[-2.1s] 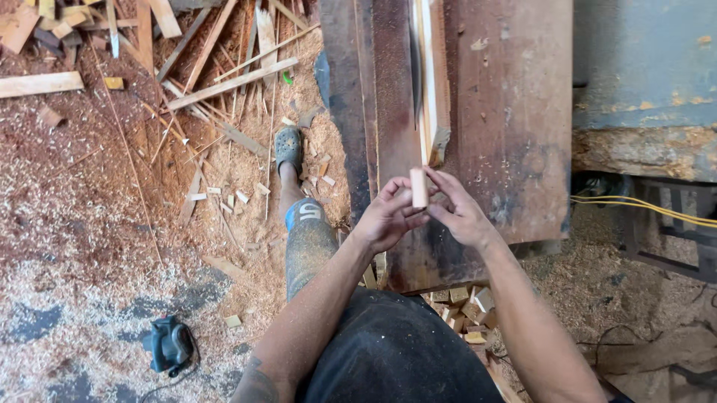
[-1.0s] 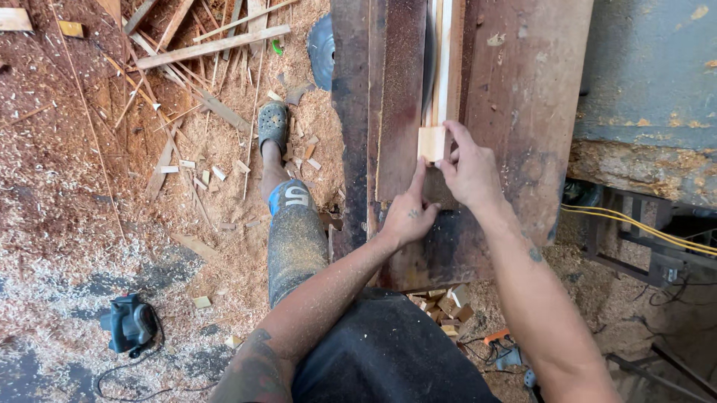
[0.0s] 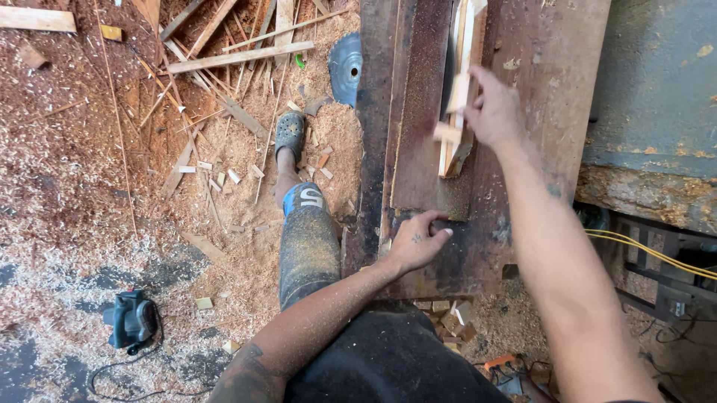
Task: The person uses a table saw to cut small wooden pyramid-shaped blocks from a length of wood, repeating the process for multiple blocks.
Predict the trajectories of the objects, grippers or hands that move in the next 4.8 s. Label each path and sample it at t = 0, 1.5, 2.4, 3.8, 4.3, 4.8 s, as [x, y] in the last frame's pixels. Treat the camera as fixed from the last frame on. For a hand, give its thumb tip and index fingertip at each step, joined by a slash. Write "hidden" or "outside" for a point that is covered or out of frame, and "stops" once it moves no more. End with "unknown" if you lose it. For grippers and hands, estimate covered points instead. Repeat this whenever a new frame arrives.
pale wooden block: [458, 93] [446, 159] [458, 104] [446, 157] [452, 123] [449, 163]
left hand: [446, 232]/[443, 215] [437, 211]/[429, 171] [452, 231]/[452, 217] [450, 213]/[436, 168] [459, 212]/[448, 175] [445, 216]/[444, 208]
right hand: [461, 110]/[469, 64] [455, 176]/[460, 138] [464, 121]/[469, 78] [454, 173]/[467, 136] [458, 135]/[469, 97] [457, 175]/[466, 142]

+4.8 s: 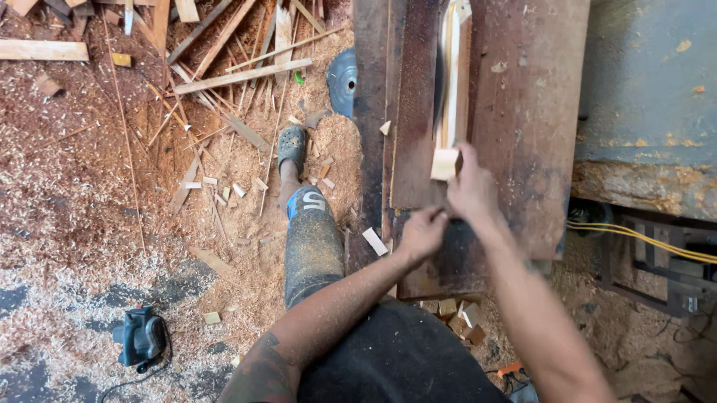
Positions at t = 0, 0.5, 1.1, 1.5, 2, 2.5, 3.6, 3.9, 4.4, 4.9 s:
pale wooden block: [445, 163] [450, 197] [444, 160] [447, 130] [448, 113] [405, 374] hidden hidden hidden hidden
wooden block with dark red face: hidden hidden hidden hidden hidden hidden [444, 344] [456, 318] [432, 225] [441, 162]
left hand: [445, 216]/[443, 208] [434, 188]/[443, 181] [446, 208]/[438, 171] [452, 185]/[439, 151] [449, 237]/[448, 219] [385, 248]/[393, 235] [359, 276]/[365, 265] [435, 318]/[437, 302] [421, 216]/[428, 212] [442, 208]/[428, 172]
right hand: [453, 174]/[460, 142] [465, 211]/[464, 175] [449, 172]/[459, 141] [451, 139]/[461, 107] [452, 125]/[459, 91] [416, 372]/[418, 354] [447, 348]/[455, 343] [452, 332]/[470, 319] [445, 248]/[456, 208] [447, 177]/[457, 140]

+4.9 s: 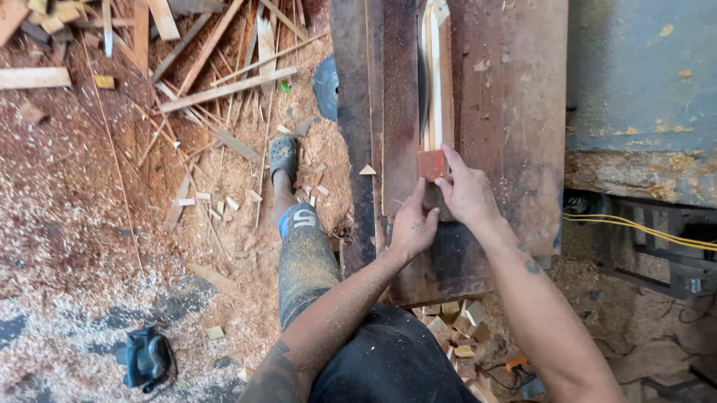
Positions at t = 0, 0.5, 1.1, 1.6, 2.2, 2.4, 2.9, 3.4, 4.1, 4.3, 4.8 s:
wooden block with dark red face: [431, 165] [430, 138] [436, 97] [432, 192] [435, 187] [430, 172] [431, 150] [431, 119] [452, 202] [441, 219] [433, 201]
left hand: [436, 211]/[419, 176] [440, 192]/[414, 152] [431, 219]/[412, 187] [424, 201]/[432, 198] [421, 186]/[421, 170] [427, 207]/[421, 179] [436, 201]/[414, 159] [439, 220]/[421, 186] [432, 219]/[433, 222] [425, 218]/[429, 223] [417, 192]/[423, 193]
right hand: [438, 180]/[445, 142] [437, 153]/[443, 115] [435, 112]/[442, 72] [436, 223]/[453, 196] [446, 204]/[440, 166] [438, 188]/[446, 152] [440, 166]/[442, 130] [439, 131]/[442, 94] [457, 224]/[470, 190] [446, 241]/[462, 215] [448, 215]/[447, 180]

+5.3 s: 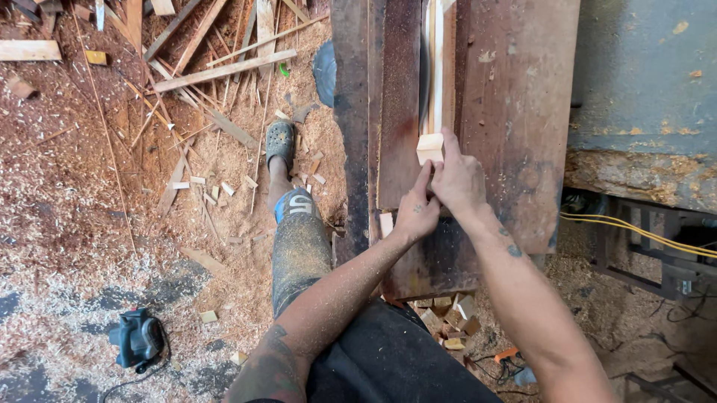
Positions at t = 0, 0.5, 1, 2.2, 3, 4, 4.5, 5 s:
wooden block with dark red face: [430, 149] [432, 116] [438, 170] [432, 137] [432, 127] hidden hidden hidden
wooden block with orange face: hidden hidden hidden hidden hidden [426, 322] [442, 329] [437, 261]
left hand: [436, 197]/[425, 160] [452, 222]/[446, 193] [433, 194]/[440, 191] [435, 191]/[425, 148] [426, 248]/[426, 235] [329, 258]/[338, 255] [373, 284]/[381, 273] [423, 253]/[431, 248]
right hand: [438, 163]/[448, 126] [437, 125]/[447, 83] [439, 188]/[458, 157] [438, 149]/[447, 113] [439, 137]/[444, 98] [412, 315]/[437, 330] [442, 333]/[446, 325] [440, 285]/[457, 250]

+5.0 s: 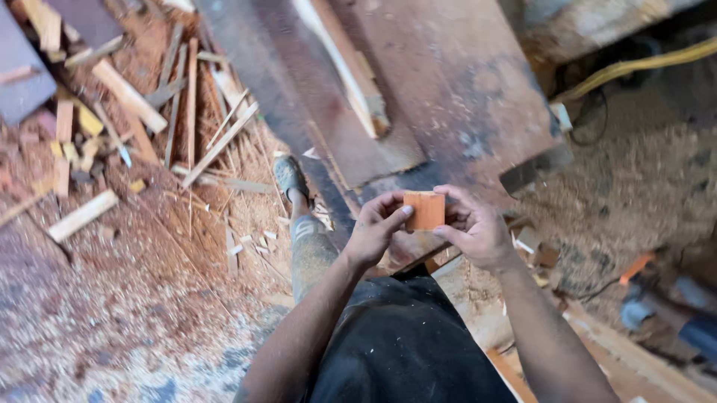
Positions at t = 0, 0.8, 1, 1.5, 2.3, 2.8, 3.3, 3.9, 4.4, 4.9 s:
wooden block with orange face: [423, 210] [376, 122] [377, 120] [360, 91] [391, 137] [396, 161] [377, 133] [375, 116] [360, 85] [375, 107]
left hand: [407, 209]/[415, 200] [395, 159]/[375, 137] [405, 163]/[374, 136] [394, 156]/[363, 133] [395, 158]/[402, 154] [391, 148]/[401, 137] [404, 168]/[372, 148] [412, 164]/[372, 135] [406, 162]/[376, 138] [395, 159]/[390, 151]
right hand: [436, 231]/[436, 191] [387, 134]/[371, 94] [390, 132]/[373, 94] [374, 101]/[357, 63] [400, 154]/[394, 115] [415, 169]/[388, 137] [394, 141]/[374, 111] [387, 125]/[371, 90] [373, 93]/[358, 57] [390, 114]/[374, 81]

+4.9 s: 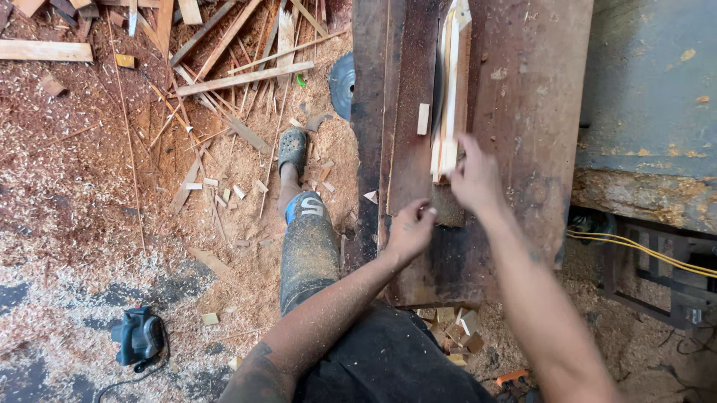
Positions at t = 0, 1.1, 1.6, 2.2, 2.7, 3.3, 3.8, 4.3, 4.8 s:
wooden block with orange face: [445, 156] [442, 159] [445, 124] [443, 198] [444, 210] [442, 155] [446, 124] [449, 214] [351, 393]
left hand: [434, 208]/[429, 197] [453, 210]/[436, 170] [460, 235]/[448, 198] [434, 208]/[443, 206] [435, 197]/[446, 194] [451, 207]/[436, 163] [459, 240]/[444, 200] [417, 263]/[425, 237] [408, 304]/[431, 287]
right hand: [453, 170]/[459, 134] [449, 171]/[461, 137] [450, 132]/[459, 97] [445, 221]/[467, 197] [463, 225]/[455, 187] [449, 166]/[460, 136] [451, 134]/[460, 101] [457, 235]/[470, 209] [352, 400]/[360, 388]

